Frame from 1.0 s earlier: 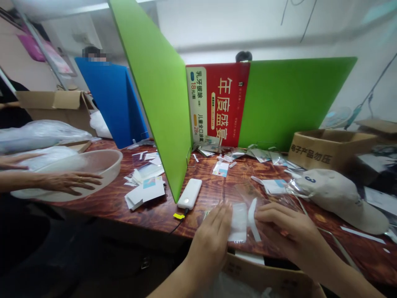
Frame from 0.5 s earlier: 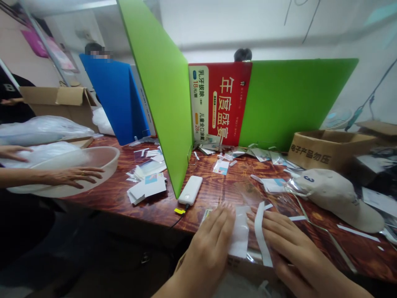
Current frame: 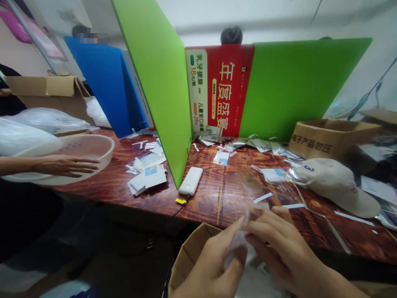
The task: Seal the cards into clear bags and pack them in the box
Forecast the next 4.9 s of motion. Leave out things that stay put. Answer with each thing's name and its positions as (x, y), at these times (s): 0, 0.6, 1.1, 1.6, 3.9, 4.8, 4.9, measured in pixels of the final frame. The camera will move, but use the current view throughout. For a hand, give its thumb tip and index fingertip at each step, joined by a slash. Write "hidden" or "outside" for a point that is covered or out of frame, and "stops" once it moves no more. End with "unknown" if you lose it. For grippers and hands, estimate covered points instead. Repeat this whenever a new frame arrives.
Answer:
card in clear bag: (239, 246) (241, 284) (213, 256) outside hidden hidden hidden
card in clear bag: hidden hidden hidden hidden (207, 149) (205, 160) (206, 161)
card in clear bag: hidden hidden hidden hidden (213, 140) (225, 156) (225, 156)
left hand: (243, 251)/(250, 215) (233, 248)/(243, 252) (196, 226)/(197, 222) (224, 262)/(226, 261) (212, 145)/(211, 142) (209, 141)/(206, 142) (209, 142)/(206, 143)
right hand: (253, 239)/(238, 232) (237, 232)/(234, 241) (267, 264)/(260, 272) (268, 268)/(263, 263) (243, 150)/(241, 152) (215, 130)/(216, 132) (215, 129)/(216, 131)

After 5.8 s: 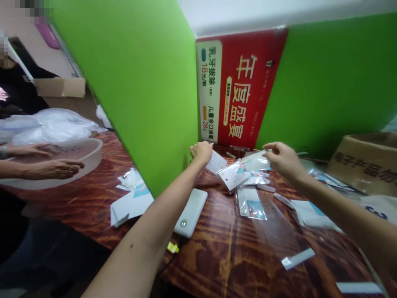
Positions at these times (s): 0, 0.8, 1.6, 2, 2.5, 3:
card in clear bag: (256, 161) (281, 256) (294, 224) (309, 224) (308, 208) (256, 180)
card in clear bag: (215, 161) (224, 195) (226, 184) (222, 190) (230, 236) (230, 236)
left hand: (213, 149)/(207, 149) outside (234, 197)/(231, 186) (216, 189)/(216, 190) (233, 185)/(228, 179) (247, 182)/(249, 186)
right hand: (262, 155)/(260, 150) (297, 247)/(290, 230) (311, 224)/(305, 211) (324, 226)/(315, 212) (321, 213)/(316, 204) (254, 191)/(252, 187)

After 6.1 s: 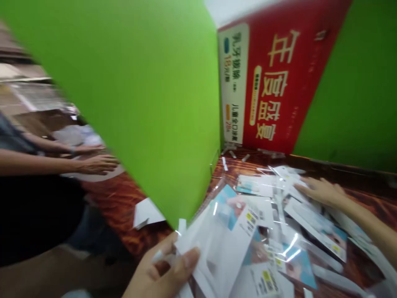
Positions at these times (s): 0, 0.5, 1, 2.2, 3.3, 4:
card in clear bag: (261, 277) (261, 277) (254, 279) outside hidden hidden
right hand: (294, 182)/(298, 176) (304, 218)/(302, 206) outside/(282, 277) unknown

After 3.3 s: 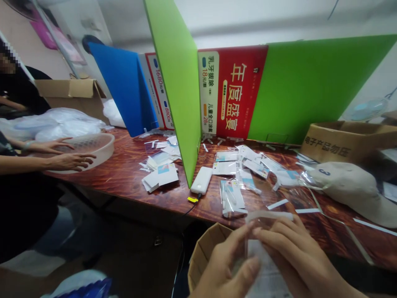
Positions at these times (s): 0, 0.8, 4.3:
card in clear bag: (264, 265) (238, 273) hidden
white backing strip: (270, 215) (324, 204) hidden
left hand: (261, 267)/(259, 224) (232, 245)/(237, 236) (222, 202)/(225, 194)
right hand: (269, 248)/(253, 243) (310, 215)/(303, 216) (276, 229)/(271, 214)

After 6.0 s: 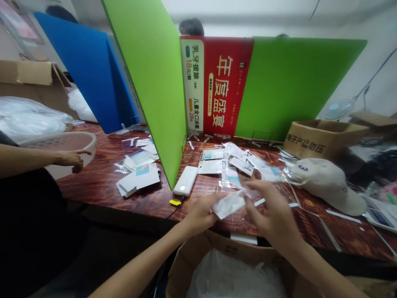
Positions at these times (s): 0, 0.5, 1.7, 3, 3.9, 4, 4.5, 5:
card in clear bag: (231, 204) (237, 234) (244, 286) (205, 282) outside outside outside outside
white backing strip: (235, 222) (263, 241) hidden hidden hidden hidden hidden hidden
left hand: (221, 209)/(230, 196) (220, 228)/(233, 210) (236, 258)/(228, 250) (193, 253)/(195, 253) (220, 297)/(222, 284) outside/(222, 289) outside outside/(238, 287)
right hand: (248, 205)/(241, 196) (258, 261)/(237, 240) (240, 236)/(229, 225) (262, 270)/(257, 279) outside outside outside outside/(263, 278)

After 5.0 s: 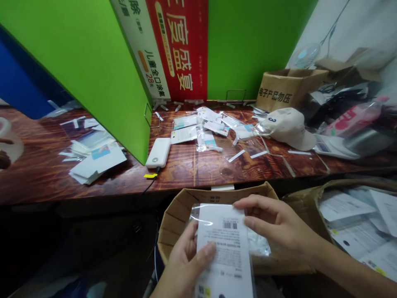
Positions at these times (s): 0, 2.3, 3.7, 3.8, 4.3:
card in clear bag: (184, 135) (202, 148) (212, 225) (206, 224) (201, 244)
white backing strip: hidden hidden (215, 174) (206, 179) hidden
left hand: (217, 244)/(214, 223) (196, 139)/(199, 139) (208, 211)/(214, 184) (199, 203)/(208, 184) (196, 215)/(206, 212)
right hand: (241, 221)/(232, 210) (249, 156)/(248, 143) (216, 203)/(206, 205) (212, 198)/(199, 195) (219, 175)/(215, 184)

